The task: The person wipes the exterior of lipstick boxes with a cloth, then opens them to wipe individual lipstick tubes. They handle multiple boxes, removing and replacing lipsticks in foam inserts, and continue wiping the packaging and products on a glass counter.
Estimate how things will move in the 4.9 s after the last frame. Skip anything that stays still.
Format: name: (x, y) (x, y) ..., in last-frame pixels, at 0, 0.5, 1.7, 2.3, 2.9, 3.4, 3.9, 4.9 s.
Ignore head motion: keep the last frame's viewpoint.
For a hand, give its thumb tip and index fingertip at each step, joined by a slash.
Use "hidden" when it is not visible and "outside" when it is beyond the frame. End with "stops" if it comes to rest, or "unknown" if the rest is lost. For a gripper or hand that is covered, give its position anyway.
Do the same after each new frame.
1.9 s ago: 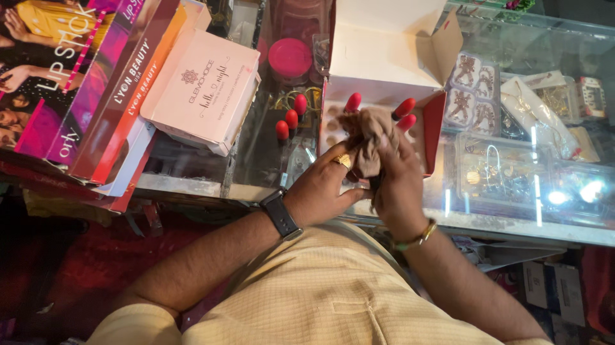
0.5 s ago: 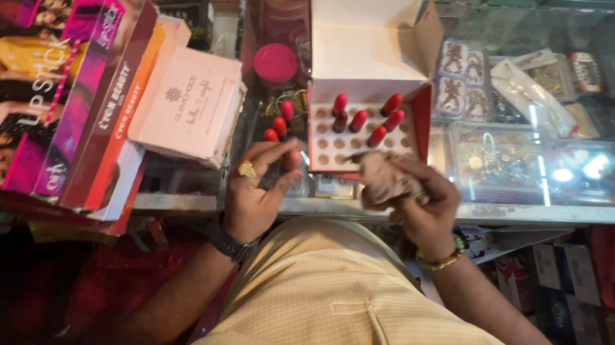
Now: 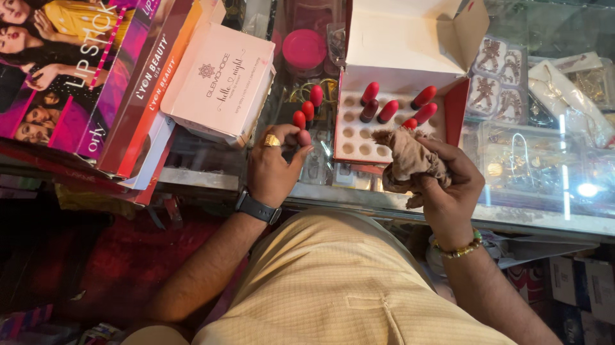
brown wiping cloth: (411, 163) (442, 133) (354, 146) (370, 183) (423, 137) (418, 129) (483, 116) (417, 147)
dark maroon lipstick: (369, 111) (371, 111) hidden (267, 145) hidden hidden hidden (291, 136)
bright pink lipstick: (369, 94) (369, 94) (369, 94) (369, 94) (369, 94) (410, 78) (455, 60) (395, 146)
left hand: (311, 148)/(297, 130) (371, 129)/(366, 114) (351, 163)/(354, 114) (275, 159)/(263, 117) (300, 154)/(291, 126) (386, 81)/(394, 80) (450, 84)/(462, 46) (392, 182)/(407, 113)
right hand: (425, 173)/(425, 145) (448, 149)/(456, 123) (384, 164)/(378, 131) (374, 196)/(365, 168) (427, 151)/(427, 137) (417, 140)/(419, 128) (475, 127)/(487, 106) (403, 153)/(400, 142)

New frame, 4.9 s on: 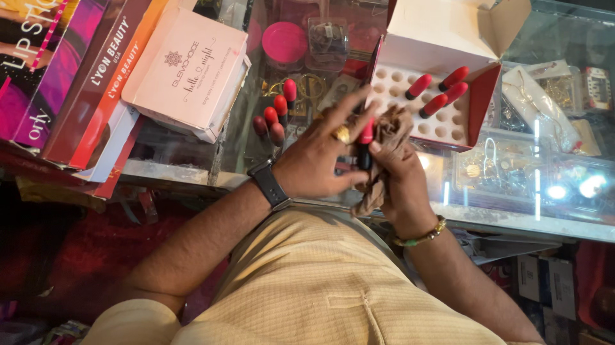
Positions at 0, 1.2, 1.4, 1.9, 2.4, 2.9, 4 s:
brown wiping cloth: (388, 144) (387, 166) (376, 150) (324, 119) (310, 123) (366, 132) (475, 103)
bright pink lipstick: (365, 142) (374, 152) (353, 140) (308, 113) (290, 121) (302, 118) (302, 118)
rose pink lipstick: (418, 87) (418, 87) (418, 87) (418, 87) (418, 87) (418, 87) (404, 115)
left hand: (362, 178)/(376, 107) (373, 188)/(362, 101) (352, 173)/(357, 105) (345, 212)/(360, 195) (336, 220)/(351, 202) (351, 183)/(362, 169) (406, 123)/(410, 92)
right hand: (374, 149)/(372, 138) (377, 146)/(361, 144) (357, 159)/(360, 148) (308, 136)/(314, 126) (297, 142)/(309, 127) (354, 153)/(360, 135) (444, 126)/(465, 103)

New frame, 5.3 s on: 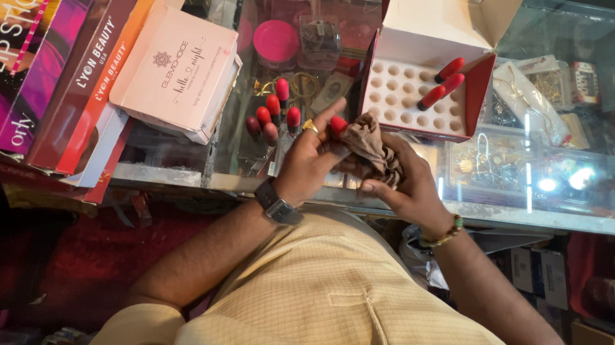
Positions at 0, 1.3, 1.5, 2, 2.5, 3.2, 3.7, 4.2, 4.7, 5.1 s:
brown wiping cloth: (371, 147) (369, 153) (379, 150) (479, 134) (460, 101) (371, 122) (420, 143) (441, 150) (469, 131) (530, 130)
rose pink lipstick: (338, 127) hidden hidden hidden (310, 76) stops
red lipstick: (430, 98) (430, 98) (430, 98) (436, 97) (437, 82) (380, 77) (344, 74) (339, 77) (333, 80) (333, 80)
hot pink lipstick: (452, 84) (452, 84) (452, 84) (452, 84) (452, 84) (452, 84) (452, 84) (452, 84) (459, 82) (479, 78)
left hand: (352, 150)/(347, 104) (295, 84)/(307, 74) (304, 86)/(317, 70) (419, 114)/(428, 90) (424, 111)/(452, 48) (370, 134)/(399, 36) (335, 79)/(349, 70) (343, 97)/(355, 73) (447, 98)/(441, 79) (471, 92)/(467, 86)
right hand: (357, 183)/(374, 144) (370, 152)/(365, 145) (382, 147)/(379, 137) (492, 143)/(491, 130) (443, 144)/(463, 107) (381, 152)/(388, 122) (418, 143)/(422, 139) (451, 143)/(450, 142) (506, 129)/(487, 113) (542, 135)/(520, 116)

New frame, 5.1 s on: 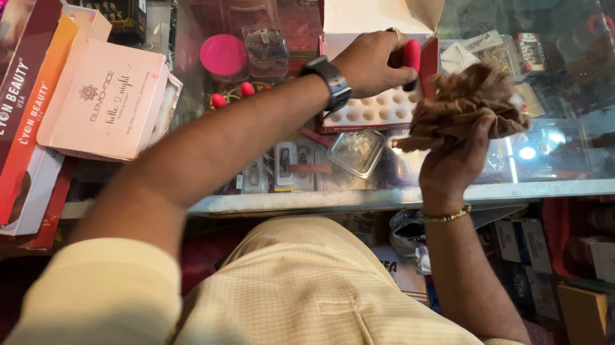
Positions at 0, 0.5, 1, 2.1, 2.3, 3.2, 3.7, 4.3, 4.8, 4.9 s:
brown wiping cloth: (466, 105) (379, 127) (356, 124) (422, 104) (399, 107) (361, 104) (340, 121) (380, 143) (396, 117) (384, 119)
hot pink lipstick: (410, 62) (335, 89) (318, 113) hidden hidden (256, 81) stops
red lipstick: (382, 56) (382, 56) (382, 56) (382, 56) (396, 53) hidden hidden (275, 123) (266, 123) (264, 123)
left hand: (410, 76)/(407, 70) (356, 100)/(357, 97) (339, 127)/(331, 120) (351, 47)/(361, 23) (380, 53)/(394, 42) (354, 93)/(355, 42) (332, 121)/(330, 59) (287, 119)/(290, 111) (300, 121)/(302, 105) (336, 134)/(333, 113)
right hand: (477, 109)/(456, 93) (351, 123)/(386, 100) (326, 133)/(363, 117) (411, 105)/(430, 76) (393, 108)/(400, 85) (381, 131)/(375, 83) (336, 129)/(341, 96) (383, 136)/(381, 115) (377, 119)/(398, 100) (378, 124)/(387, 105)

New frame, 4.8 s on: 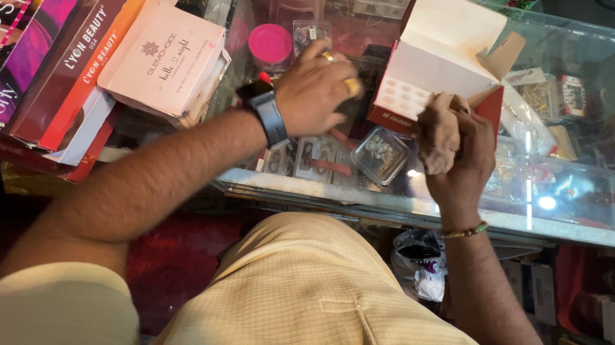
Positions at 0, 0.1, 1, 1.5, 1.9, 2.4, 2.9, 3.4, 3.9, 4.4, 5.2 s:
brown wiping cloth: (439, 132) (425, 132) (391, 124) (561, 169) (416, 124) (367, 137) (413, 114) (398, 130) (391, 151) (384, 125) (509, 242)
red lipstick box with white lid: (444, 75) (444, 75) (442, 79) (432, 96) (444, 96) (410, 85) (420, 85) (427, 90) (443, 110) (429, 99) (421, 89)
white foam insert with holes: (413, 102) (413, 102) (412, 110) (585, 119) (544, 154) stops
red lipstick: (326, 107) (324, 107) (306, 105) stops
left hand: (342, 118)/(348, 103) (376, 137)/(377, 116) (368, 152)/(369, 138) (368, 162)/(363, 152) (368, 170)/(364, 160) (363, 165)/(356, 158) (366, 160)/(359, 115) (369, 173)/(360, 158) (368, 170)/(362, 150) (360, 167)/(358, 150) (376, 169)/(374, 149)
right hand: (420, 131)/(445, 116) (418, 136)/(432, 119) (393, 133)/(411, 126) (529, 156)/(540, 150) (441, 138)/(455, 116) (367, 153)/(362, 136) (392, 141)/(406, 115) (402, 142)/(393, 132) (398, 152)/(401, 151) (389, 136)/(401, 127) (516, 211)/(544, 195)

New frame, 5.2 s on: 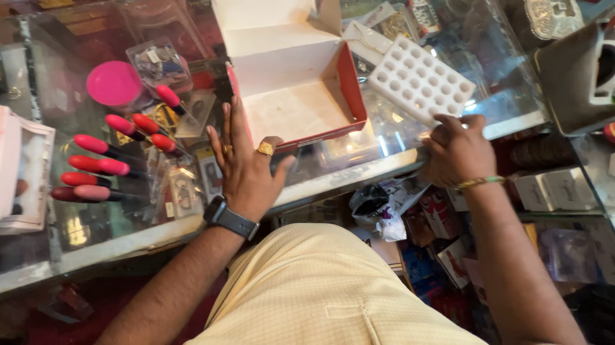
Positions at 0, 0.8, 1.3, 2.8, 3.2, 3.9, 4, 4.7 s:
brown wiping cloth: (437, 168) (343, 161) (320, 169) (179, 169) stops
red lipstick box with white lid: (290, 69) (282, 76) (272, 75) (293, 70) stops
white foam insert with holes: (422, 82) (279, 109) (274, 120) (303, 104) stops
red lipstick: (149, 126) (149, 126) (149, 126) hidden hidden (308, 116) (309, 115) (290, 114)
hot pink lipstick: (171, 99) (171, 99) (171, 99) (171, 99) (171, 99) (171, 99) (171, 99) (156, 91)
red lipstick: (167, 145) (167, 145) (167, 145) (159, 148) (304, 96) (314, 113) (312, 112) (306, 114)
left hand: (289, 162)/(278, 145) (256, 158)/(248, 144) (257, 168)/(239, 152) (139, 103)/(147, 98) (144, 117)/(145, 117) (297, 123)/(297, 112) (297, 119)/(298, 113) (120, 117)/(119, 102)
right hand: (428, 140)/(443, 115) (341, 140)/(339, 133) (310, 154)/(302, 134) (174, 149)/(170, 127) (307, 100)/(307, 78) (310, 127)/(309, 101) (308, 129)/(307, 96) (171, 90)/(147, 67)

